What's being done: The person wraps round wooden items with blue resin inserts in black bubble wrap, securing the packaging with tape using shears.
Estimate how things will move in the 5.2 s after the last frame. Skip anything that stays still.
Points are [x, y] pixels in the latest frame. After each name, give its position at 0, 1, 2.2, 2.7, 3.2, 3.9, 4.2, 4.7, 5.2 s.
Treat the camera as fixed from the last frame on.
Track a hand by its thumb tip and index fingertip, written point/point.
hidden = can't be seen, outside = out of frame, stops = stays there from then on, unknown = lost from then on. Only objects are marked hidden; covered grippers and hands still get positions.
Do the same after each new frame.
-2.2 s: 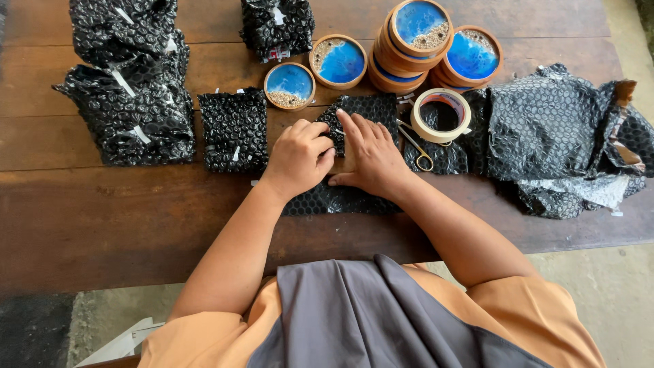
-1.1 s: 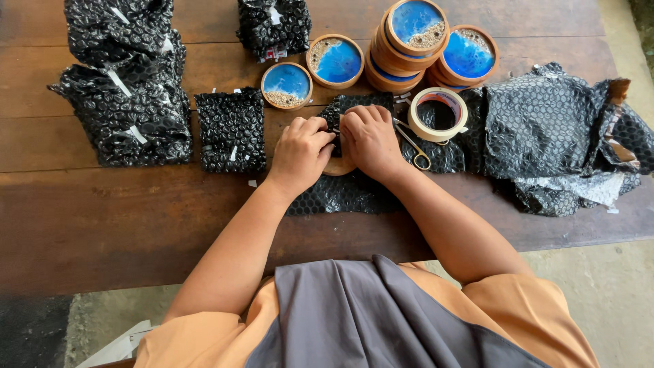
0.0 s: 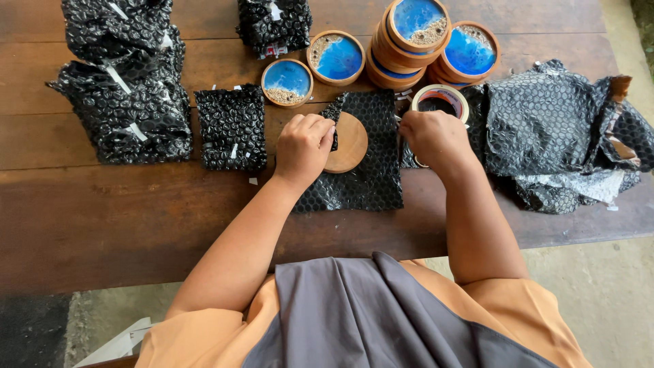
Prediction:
black bubble wrap sheet: [356, 172] [349, 178] [335, 180] [332, 180] [333, 180] [337, 179] [336, 178] [334, 176] [326, 169]
left hand: [331, 128]/[333, 126] [307, 124]/[304, 102] [313, 123]/[306, 99] [327, 134]/[314, 98] [327, 135]/[314, 98] [327, 135]/[314, 97] [327, 137]/[317, 107] [323, 139]/[320, 118] [319, 137]/[318, 125]
right hand: [403, 128]/[407, 127] [383, 105]/[393, 100] [331, 142]/[336, 140] [326, 153]/[333, 140] [330, 146]/[335, 140] [343, 132]/[342, 125] [340, 139]/[337, 129] [336, 144]/[339, 137] [331, 176]/[340, 146]

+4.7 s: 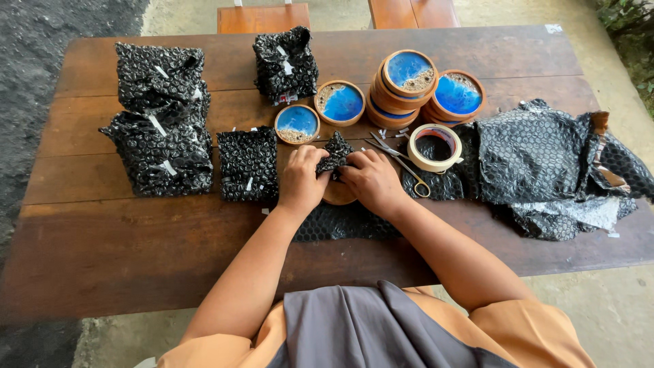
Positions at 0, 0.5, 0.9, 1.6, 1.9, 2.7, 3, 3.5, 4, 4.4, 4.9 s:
black bubble wrap sheet: [339, 208] [332, 201] [332, 206] [333, 208] [334, 209] [330, 167] [334, 165] [336, 211] [354, 211] stops
roll of masking tape: [434, 147] [434, 147] [434, 147] [434, 147] [434, 147] [445, 146] [455, 147] [360, 128] [355, 134] [356, 134] [347, 129]
left hand: [329, 174]/[326, 156] [325, 172]/[324, 162] [328, 172]/[331, 168] [330, 184]/[335, 174] [326, 185]/[335, 174] [431, 164]/[435, 154] [441, 162]/[438, 157] [340, 149]/[347, 139] [334, 150]/[338, 144] stops
right hand: [341, 178]/[344, 172] [336, 207]/[345, 180] [339, 204]/[343, 177] [333, 193]/[335, 162] [341, 192]/[344, 183] [344, 204]/[351, 191] [342, 209]/[351, 188] [344, 218]/[341, 180] [367, 195]/[358, 158] [423, 186]/[423, 161] [420, 184]/[425, 173]

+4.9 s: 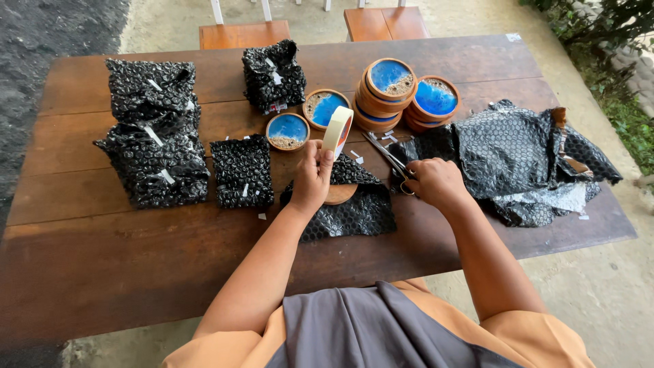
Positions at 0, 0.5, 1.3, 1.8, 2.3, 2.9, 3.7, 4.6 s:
black bubble wrap sheet: [347, 206] [343, 205] [346, 204] [347, 205] [347, 206] [348, 206] [336, 209] [332, 207]
roll of masking tape: [337, 131] [328, 130] [338, 131] [343, 133] [346, 134] [348, 136] [320, 127] [281, 140]
metal shears with gold handles: [390, 159] [393, 155] [381, 131] [382, 137] [386, 140] [391, 139] [346, 133] [345, 133]
left hand: [329, 150]/[327, 146] [331, 149]/[328, 148] [336, 157]/[330, 154] [338, 158]/[333, 153] [339, 159]/[334, 153] [342, 161]/[335, 153] [309, 151]/[309, 141] [300, 158]/[286, 153]
right hand: [407, 183]/[411, 172] [416, 180]/[415, 168] [395, 172]/[397, 136] [402, 175]/[398, 142] [405, 167]/[400, 143] [409, 159]/[409, 147] [336, 172]/[361, 149] [336, 173]/[357, 150]

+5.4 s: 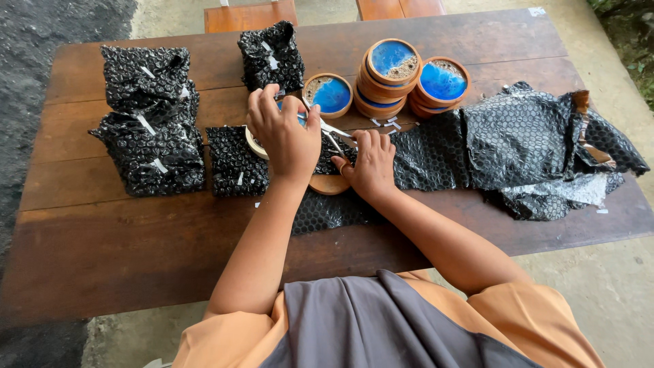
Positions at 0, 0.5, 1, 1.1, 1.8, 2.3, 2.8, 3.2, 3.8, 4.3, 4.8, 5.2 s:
metal shears with gold handles: [330, 130] [329, 125] [334, 125] [337, 119] [389, 145] [386, 146] [385, 146] [385, 147] [394, 148] stops
small piece of tape: [309, 108] [311, 107] [326, 151] [326, 153] [331, 153] [332, 153] [332, 153] [331, 153] [335, 152] [331, 154] hidden hidden
left hand: [314, 108]/[299, 113] [312, 107]/[305, 118] [330, 152]/[321, 157] [331, 153]/[320, 158] [334, 156]/[322, 158] [335, 157]/[322, 160] [336, 157]/[323, 160] [335, 158]/[322, 161] [342, 167]/[323, 158] [334, 169]/[322, 161] [327, 171]/[323, 167] [331, 166]/[325, 162]
right hand: [335, 164]/[355, 140] [335, 163]/[355, 142] [337, 164]/[358, 142] [346, 162]/[365, 139] [409, 170]/[419, 150] [407, 181]/[418, 149] [408, 177]/[414, 142] [408, 176]/[415, 148] [343, 143]/[343, 141] [347, 123]/[346, 122] [331, 153]/[333, 152] [345, 161]/[343, 160]

